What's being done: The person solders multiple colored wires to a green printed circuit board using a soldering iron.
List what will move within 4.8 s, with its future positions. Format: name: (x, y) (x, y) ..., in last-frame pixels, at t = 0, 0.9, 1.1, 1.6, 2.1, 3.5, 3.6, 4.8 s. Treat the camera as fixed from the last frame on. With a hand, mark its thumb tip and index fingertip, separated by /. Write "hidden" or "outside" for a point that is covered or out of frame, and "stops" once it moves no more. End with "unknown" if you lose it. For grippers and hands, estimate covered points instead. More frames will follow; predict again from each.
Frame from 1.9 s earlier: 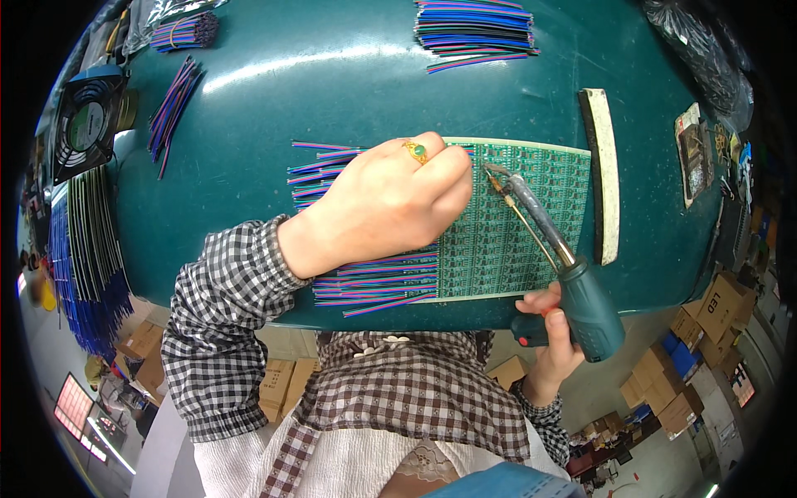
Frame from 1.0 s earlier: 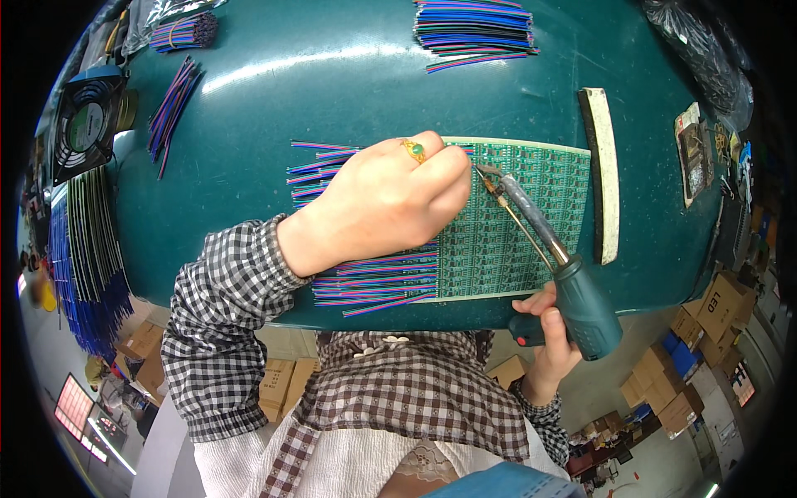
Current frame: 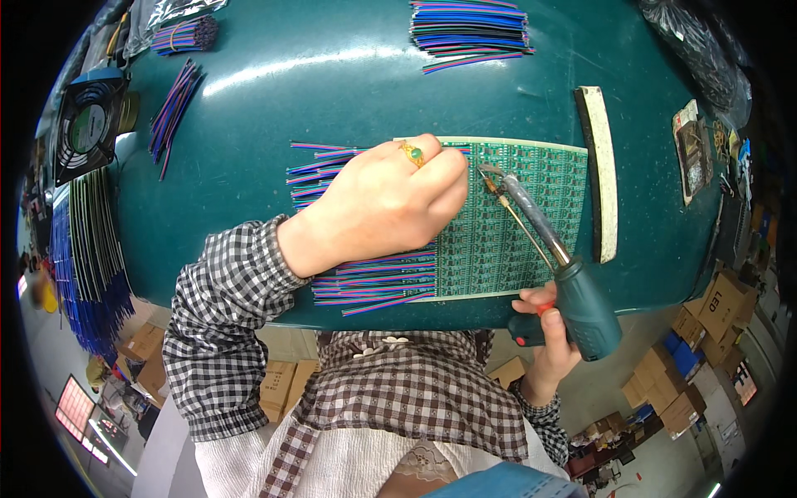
teal soldering gun: (580, 299) (577, 296) (586, 300) (607, 292) (631, 290) (618, 290) (617, 291) (583, 305)
multicolored ribbon wire: (472, 60) (472, 60) (472, 60) (472, 60) (463, 85) hidden hidden hidden
right hand: (548, 307)/(549, 280) (541, 309)/(545, 277) (552, 311)/(551, 283) (578, 306)/(578, 275) (613, 302)/(602, 272) (600, 305)/(588, 272) (599, 306)/(588, 272) (552, 315)/(553, 283)

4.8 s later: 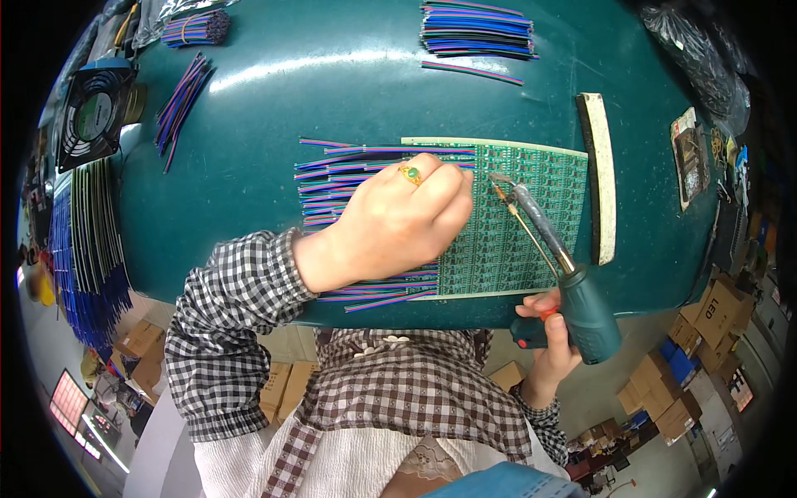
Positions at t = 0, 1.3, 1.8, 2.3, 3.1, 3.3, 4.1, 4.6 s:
right hand: (553, 316)/(554, 285) (541, 314)/(544, 284) (542, 315)/(543, 287) (540, 312)/(544, 284) (544, 317)/(541, 296) (544, 319)/(545, 292) (541, 316)/(546, 286) (547, 317)/(547, 295)

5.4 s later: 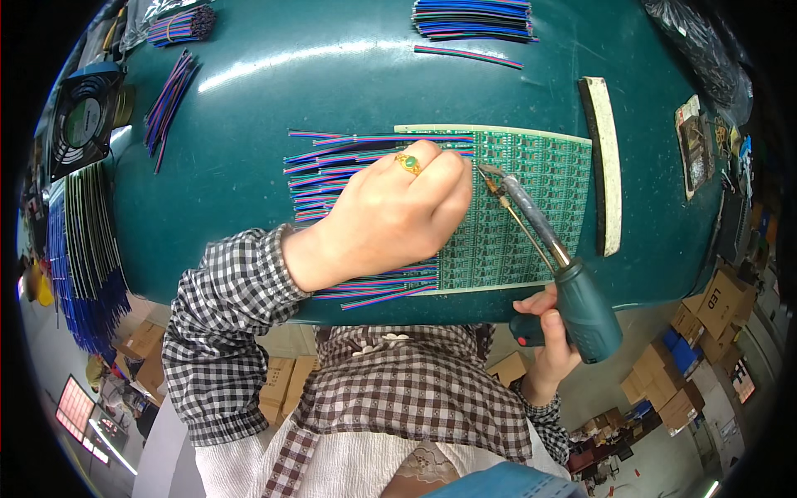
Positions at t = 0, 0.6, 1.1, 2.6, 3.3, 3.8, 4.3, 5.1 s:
teal soldering gun: (584, 301) (581, 299) (586, 304) (577, 301) (682, 319) (681, 288) (649, 304) (583, 313)
multicolored ribbon wire: (470, 55) (470, 55) (470, 55) (470, 55) (470, 55) (445, 88) hidden hidden
left hand: (436, 195)/(461, 164) (438, 194)/(460, 165) (439, 194)/(461, 165) (440, 196)/(462, 165) (417, 209)/(452, 176) (428, 87)/(422, 74) (440, 162)/(459, 145) (424, 217)/(456, 185)
right hand: (546, 314)/(546, 286) (544, 312)/(546, 283) (547, 314)/(548, 287) (541, 313)/(545, 284) (666, 311)/(668, 291) (669, 282)/(668, 265) (632, 309)/(629, 283) (553, 323)/(550, 290)

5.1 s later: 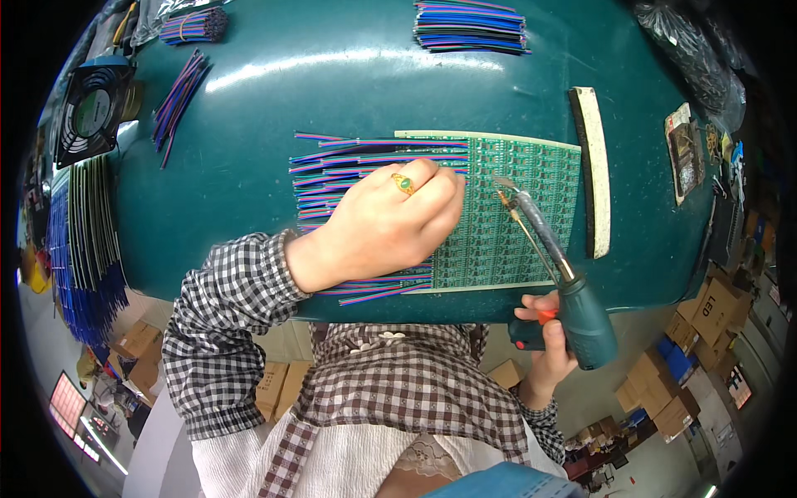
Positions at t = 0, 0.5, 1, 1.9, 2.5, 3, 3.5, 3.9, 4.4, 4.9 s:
teal soldering gun: (583, 314) (571, 310) (570, 308) (567, 306) (569, 306) (568, 305) (573, 308) stops
right hand: (553, 323)/(550, 291) (536, 319)/(538, 292) (534, 317)/(538, 288) (529, 315)/(533, 289) (533, 316)/(536, 285) (531, 315)/(535, 285) (538, 316)/(540, 290) stops

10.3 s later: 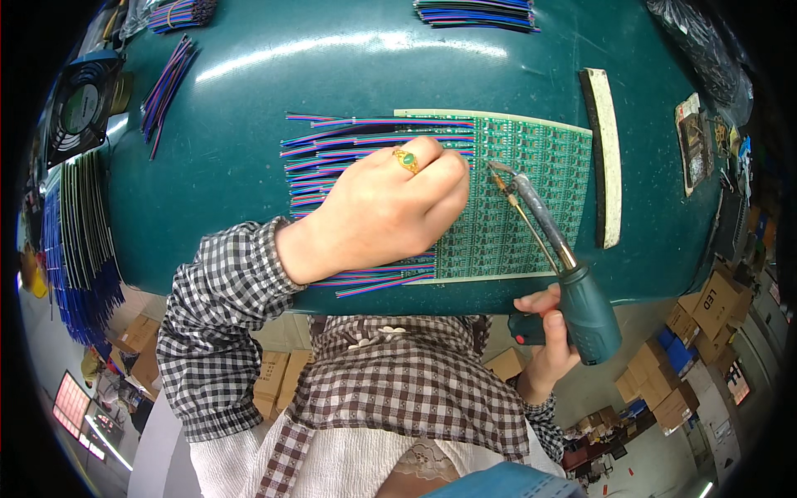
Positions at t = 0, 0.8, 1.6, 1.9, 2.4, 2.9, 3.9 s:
teal soldering gun: (587, 305) (580, 298) (579, 297) (578, 295) (587, 302) (622, 293) (633, 248)
right hand: (549, 314)/(551, 284) (544, 308)/(546, 280) (541, 306)/(547, 277) (541, 307)/(546, 275) (549, 308)/(552, 280) (598, 309)/(591, 278) (615, 272)/(604, 257)

